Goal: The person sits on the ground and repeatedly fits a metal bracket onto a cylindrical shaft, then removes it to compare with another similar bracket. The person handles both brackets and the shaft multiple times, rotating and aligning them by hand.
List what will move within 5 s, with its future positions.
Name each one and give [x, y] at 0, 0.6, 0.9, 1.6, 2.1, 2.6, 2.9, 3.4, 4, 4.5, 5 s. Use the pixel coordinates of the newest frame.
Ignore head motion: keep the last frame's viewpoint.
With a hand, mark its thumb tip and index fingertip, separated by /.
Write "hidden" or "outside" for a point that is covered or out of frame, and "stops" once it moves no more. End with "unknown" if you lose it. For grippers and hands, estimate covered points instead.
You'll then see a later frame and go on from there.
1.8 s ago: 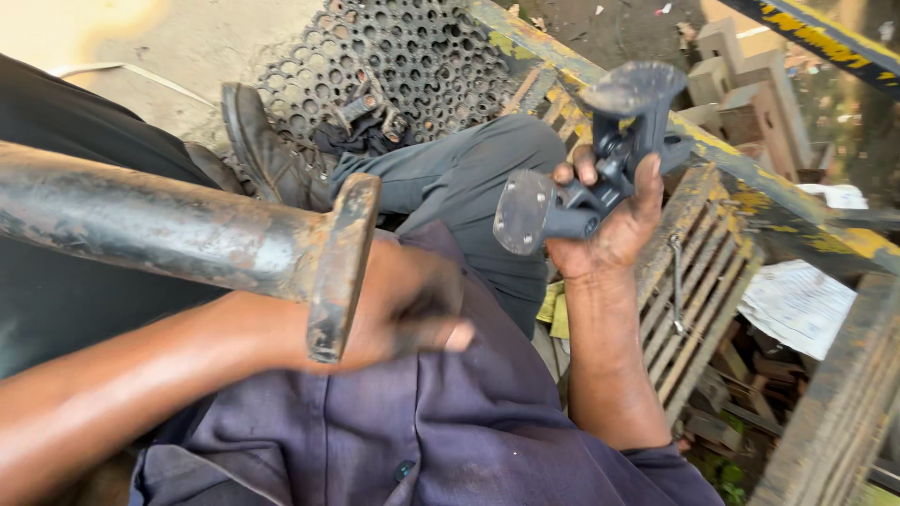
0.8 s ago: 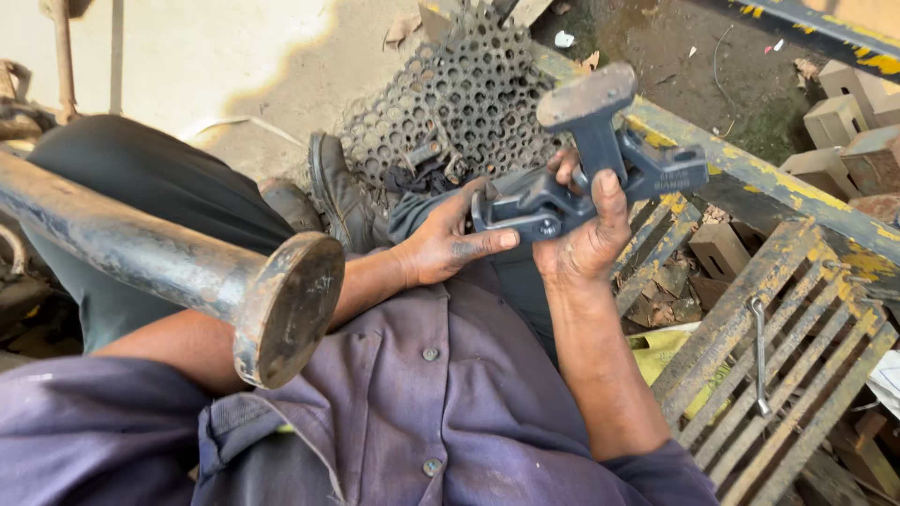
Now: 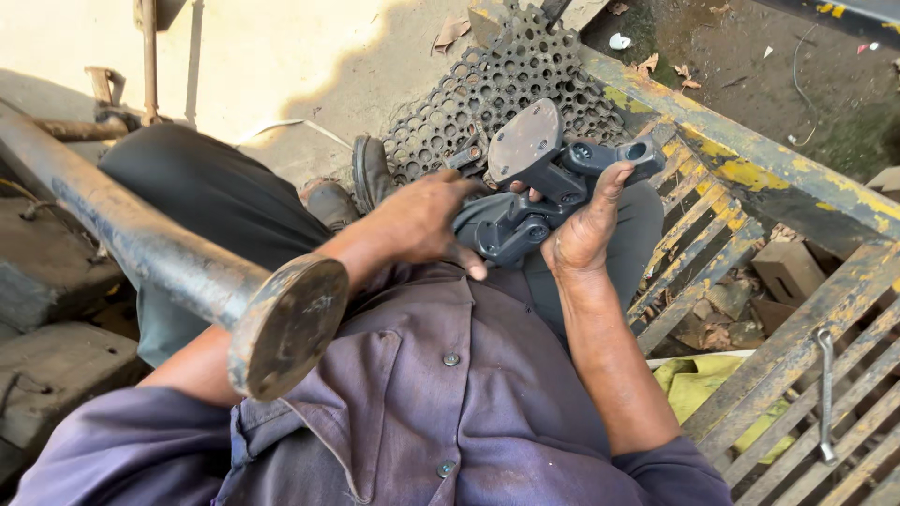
dark grey metal universal-joint bracket: [560, 180] [525, 182] [523, 183] [531, 189] [512, 190] [521, 216] [487, 214] [440, 219] [500, 205] [536, 336] [435, 388]
left hand: [486, 276]/[485, 180] [500, 183]/[482, 143] [485, 185]/[470, 147] [476, 180]/[471, 144] [455, 177]/[453, 139] [383, 172]/[432, 161] [399, 202]/[438, 163] [402, 138]/[464, 149] [448, 146]/[458, 139] outside/[296, 467] [270, 414]/[258, 258]
right hand: [634, 172]/[568, 147] [566, 195]/[527, 159] [579, 202]/[519, 154] [550, 228]/[541, 161] [467, 236]/[514, 153] [473, 263]/[529, 186] [449, 258]/[491, 193] [428, 277]/[484, 192] [454, 229]/[497, 154] [466, 373]/[507, 229] [394, 429]/[416, 277]

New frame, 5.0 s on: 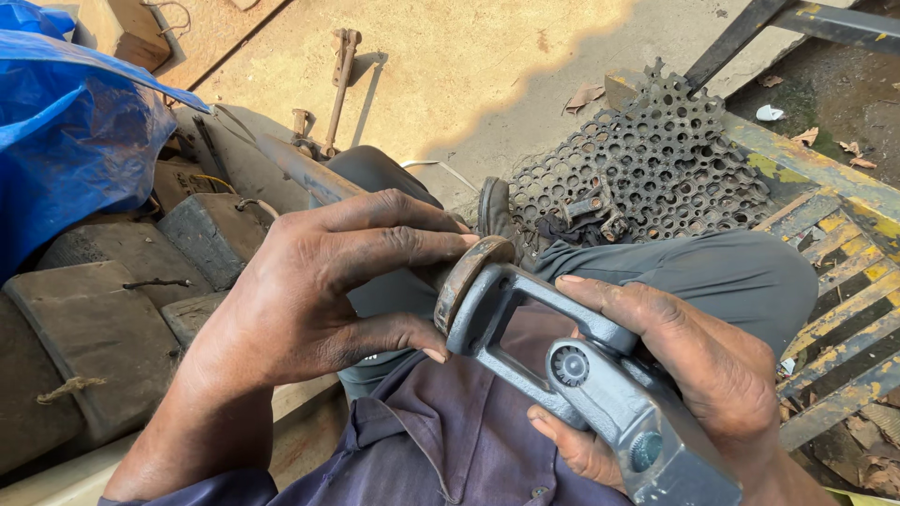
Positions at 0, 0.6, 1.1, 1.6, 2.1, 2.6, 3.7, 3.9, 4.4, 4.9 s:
dark grey metal universal-joint bracket: [584, 377] [572, 381] [553, 384] [580, 371] [549, 366] [574, 370] [787, 375] [899, 428] outside outside
left hand: [443, 365]/[464, 240] [437, 362]/[456, 249] [435, 377]/[446, 249] [428, 379]/[432, 256] [431, 391]/[423, 234] [413, 395]/[419, 240] [375, 261]/[397, 220] [367, 253]/[377, 222] [357, 253]/[364, 210] [380, 236]/[398, 178]
right hand: [538, 407]/[581, 278] [526, 400]/[570, 274] [524, 430]/[559, 281] [633, 477]/[541, 277] [575, 394]/[551, 291] [639, 477]/[536, 281] [825, 294]/[774, 309] outside/[898, 314] outside [896, 365]/[834, 352]

